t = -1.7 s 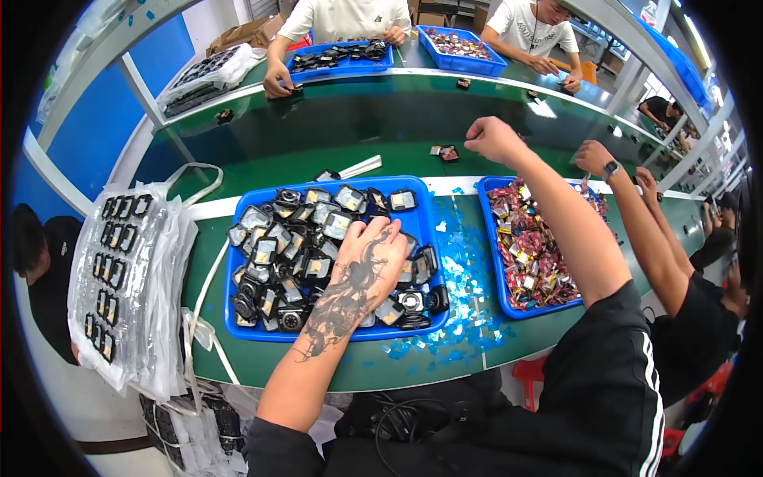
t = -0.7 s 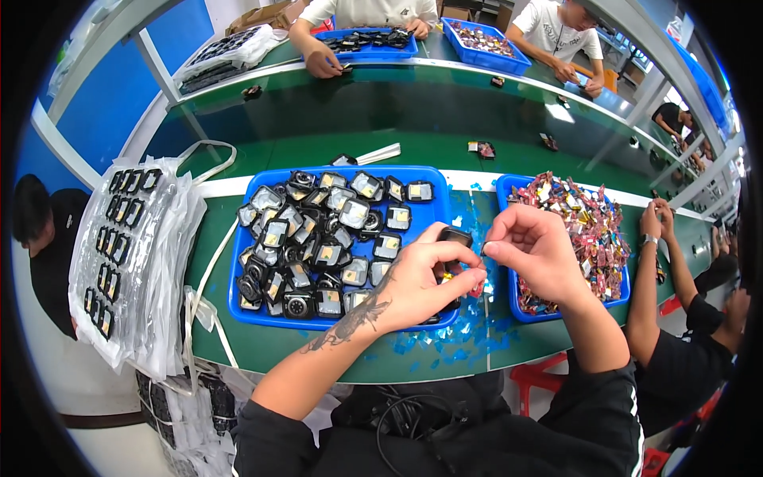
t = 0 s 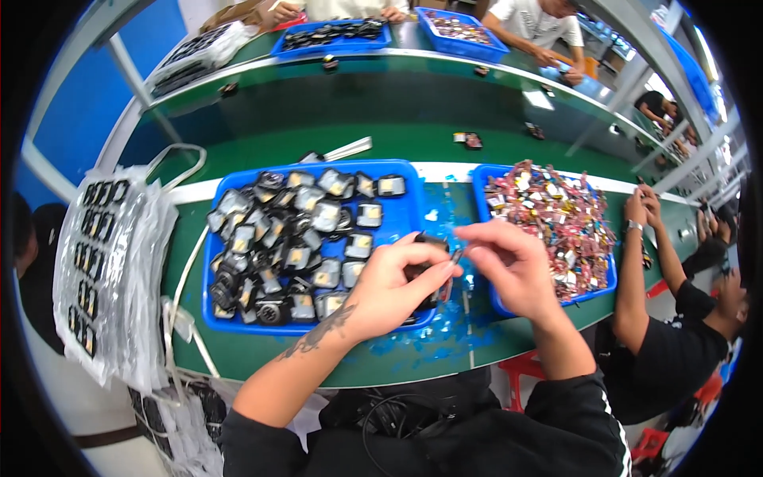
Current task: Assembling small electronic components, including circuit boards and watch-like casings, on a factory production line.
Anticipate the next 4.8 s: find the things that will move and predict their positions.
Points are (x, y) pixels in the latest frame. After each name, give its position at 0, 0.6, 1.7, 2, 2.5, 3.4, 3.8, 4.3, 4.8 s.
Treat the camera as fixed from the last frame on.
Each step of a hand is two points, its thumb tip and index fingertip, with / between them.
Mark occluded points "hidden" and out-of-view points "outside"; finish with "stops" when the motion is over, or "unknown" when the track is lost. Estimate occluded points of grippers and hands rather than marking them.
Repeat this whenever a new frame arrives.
black watch casing: (430, 244) (440, 240) (451, 240) (454, 252) (453, 248) (451, 270) (452, 266) (457, 263) (440, 250)
red circuit board with battery: (451, 277) (444, 280) (462, 268) (461, 271) (467, 279) (470, 273) (466, 271) (469, 263) (448, 249)
left hand: (449, 268)/(455, 276) (434, 258)/(441, 212) (445, 262)/(452, 212) (437, 265)/(458, 224) (447, 281)/(463, 260) (454, 296)/(457, 286) (456, 293)/(461, 255) (460, 287)/(459, 242) (442, 266)/(432, 222)
right hand: (471, 255)/(459, 233) (455, 255)/(456, 244) (466, 260)/(481, 243) (478, 267)/(480, 255) (473, 268)/(474, 265) (474, 288)/(486, 261) (469, 287)/(483, 253) (469, 276)/(492, 247) (459, 265)/(466, 223)

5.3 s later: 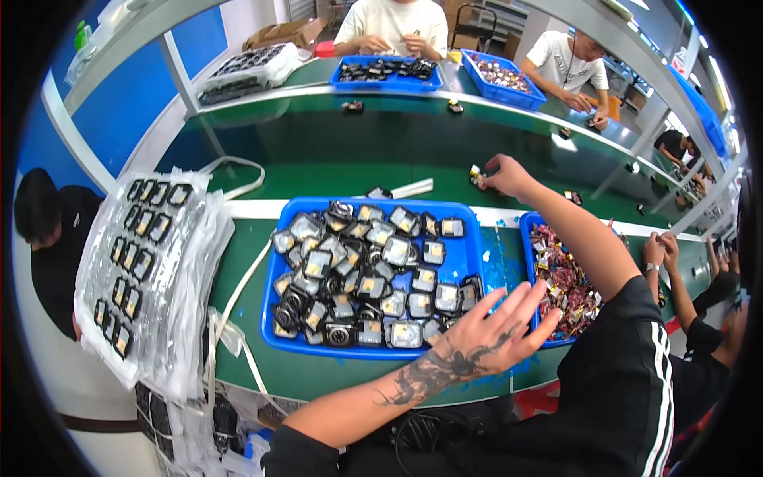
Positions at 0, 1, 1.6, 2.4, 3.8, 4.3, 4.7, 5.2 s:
black watch casing: (480, 181) (559, 206) stops
red circuit board with battery: (477, 176) (524, 188) stops
black watch casing: (379, 193) (448, 238) (485, 289) (499, 282) (486, 285) (489, 308) (497, 282) (505, 283)
red circuit board with battery: hidden hidden (558, 252) (530, 303) (513, 304) (524, 312) (503, 313) (512, 318)
left hand: (522, 325)/(554, 308) (450, 248)/(446, 228) (498, 287)/(492, 280) (528, 321)/(524, 303) (510, 309)/(505, 305) (509, 315)/(514, 304) (495, 299)/(502, 259) (505, 305)/(512, 270)
right hand: (479, 188)/(487, 171) (466, 243)/(466, 232) (565, 251)/(566, 246) (532, 303)/(539, 291) (529, 308)/(530, 301) (529, 310)/(530, 300) (510, 301)/(513, 291) (511, 298)/(515, 291)

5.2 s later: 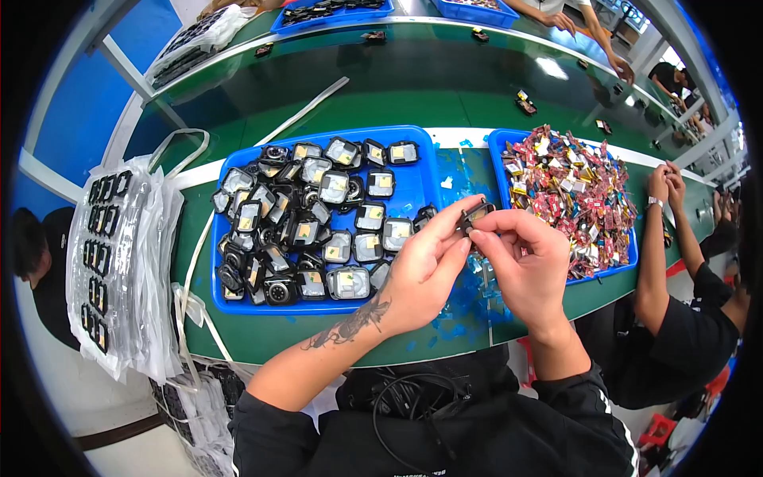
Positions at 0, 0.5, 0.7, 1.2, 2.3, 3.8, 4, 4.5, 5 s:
black watch casing: (475, 216) (488, 216) (507, 211) (470, 202) (494, 231) (453, 96) (449, 104) (515, 108) (515, 108)
red circuit board with battery: (479, 260) (491, 262) (512, 246) (482, 237) (522, 258) (442, 95) (442, 103) (510, 105) (510, 105)
black watch casing: hidden hidden hidden hidden hidden (391, 188) (400, 199) (422, 196) (427, 194)
left hand: (469, 244)/(476, 199) (466, 251)/(475, 206) (466, 246)/(476, 197) (454, 227)/(453, 175) (467, 261)/(476, 246) (402, 210)/(393, 188) (410, 217)/(402, 208) (420, 197)/(426, 184) (447, 223)/(457, 196)
right hand: (476, 235)/(481, 226) (477, 234)/(487, 237) (487, 227)/(503, 233) (489, 250)/(489, 235) (501, 247)/(499, 242) (448, 107)/(456, 91) (450, 114)/(457, 94) (525, 175)/(524, 165) (565, 148)/(567, 152)

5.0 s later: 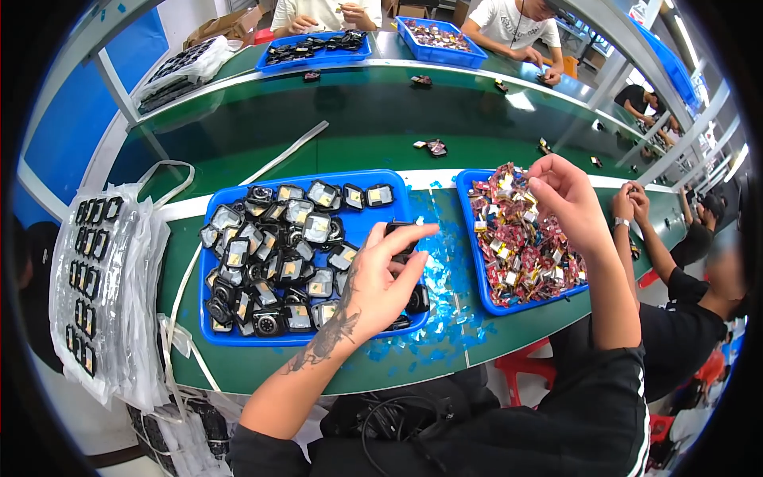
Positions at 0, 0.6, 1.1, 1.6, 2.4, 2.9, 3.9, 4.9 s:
black watch casing: (402, 233) (407, 242) (407, 242) (408, 243) (424, 254) (436, 268) (420, 254) (448, 254)
red circuit board with battery: hidden hidden hidden (549, 239) (458, 293) (459, 289) (452, 279) (454, 286)
left hand: (421, 258)/(429, 233) (425, 267)/(430, 255) (428, 268)/(432, 257) (429, 268)/(431, 257) (454, 285)/(450, 280) (444, 293)/(445, 281) (444, 283)/(442, 275) (443, 275)/(447, 243)
right hand: (527, 183)/(529, 187) (532, 221)/(537, 215) (571, 196)/(569, 181) (553, 240)/(554, 228) (465, 266)/(455, 264) (455, 272)/(457, 283) (463, 271)/(457, 259) (455, 268)/(457, 262)

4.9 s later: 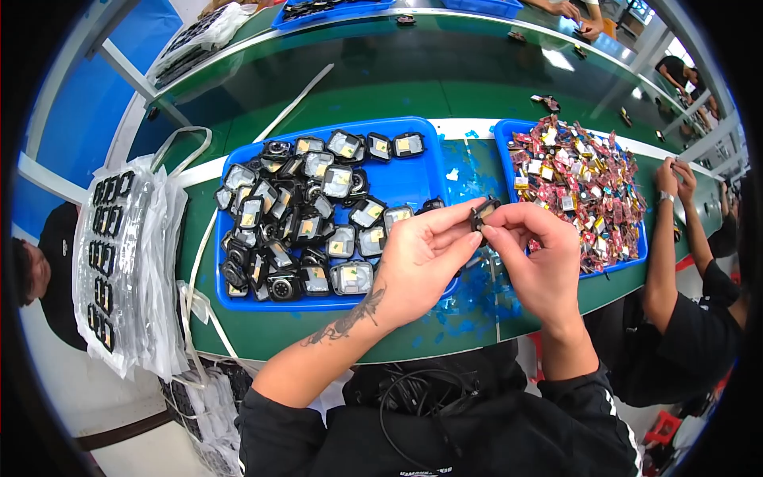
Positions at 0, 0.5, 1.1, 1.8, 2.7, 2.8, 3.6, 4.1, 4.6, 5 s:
black watch casing: (484, 213) (504, 216) (525, 240) (487, 221) (495, 225) (494, 224) (439, 98) (451, 92) stops
red circuit board with battery: (489, 250) (500, 253) (513, 265) (497, 254) (494, 242) (495, 242) (437, 91) (458, 95) stops
red circuit board with battery: hidden hidden hidden hidden hidden hidden hidden hidden (527, 177) (544, 160)
left hand: (477, 238)/(483, 200) (478, 246)/(487, 205) (484, 257)/(497, 214) (472, 244)/(500, 223) (483, 257)/(491, 216) (482, 257)/(491, 215) (399, 199)/(404, 168) (414, 213)/(407, 198) (431, 192)/(420, 176) (438, 202)/(436, 176)
right hand: (491, 230)/(494, 223) (495, 234)/(499, 228) (507, 245)/(547, 244) (505, 254)/(508, 237) (498, 249)/(521, 220) (499, 248)/(521, 220) (463, 102)/(463, 69) (464, 86)/(466, 67) (534, 184)/(542, 173) (552, 159)/(553, 157)

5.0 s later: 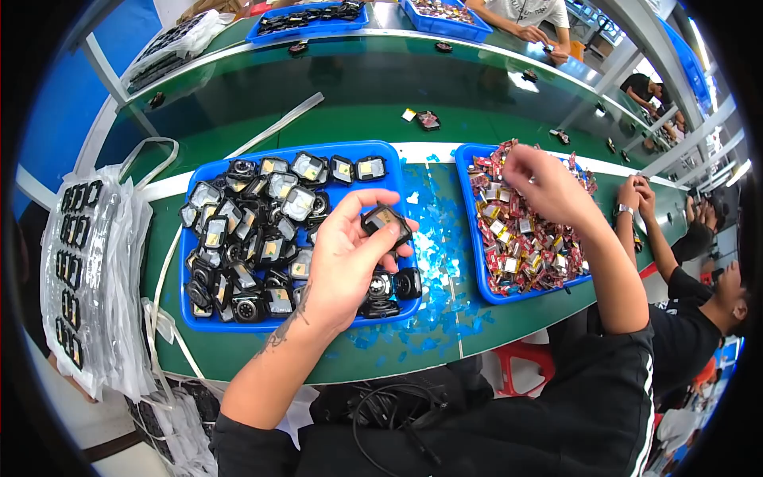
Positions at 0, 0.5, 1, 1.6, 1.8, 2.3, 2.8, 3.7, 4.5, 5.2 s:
black watch casing: (385, 227) (418, 238) (407, 237) (408, 238) (398, 228) (423, 233) (441, 234) (448, 239) (444, 230) (443, 266)
red circuit board with battery: (503, 182) (465, 262) (446, 260) (447, 261) (441, 253) (455, 271) (440, 271) (445, 283) (453, 268) (445, 285)
left hand: (399, 225)/(398, 200) (456, 278)/(453, 260) (439, 266)/(437, 256) (440, 264)/(439, 254) (434, 254)/(436, 246) (420, 254)/(425, 207) (433, 258)/(438, 220) (434, 262)/(444, 226) (427, 263)/(454, 239) (446, 294)/(449, 273)
right hand: (511, 181)/(513, 180) (474, 245)/(469, 232) (456, 240)/(460, 238) (457, 254)/(462, 252) (463, 261)/(457, 246) (466, 257)/(469, 240) (442, 260)/(444, 242) (450, 258)/(454, 252) (459, 279)/(471, 256) (465, 280)/(478, 266)

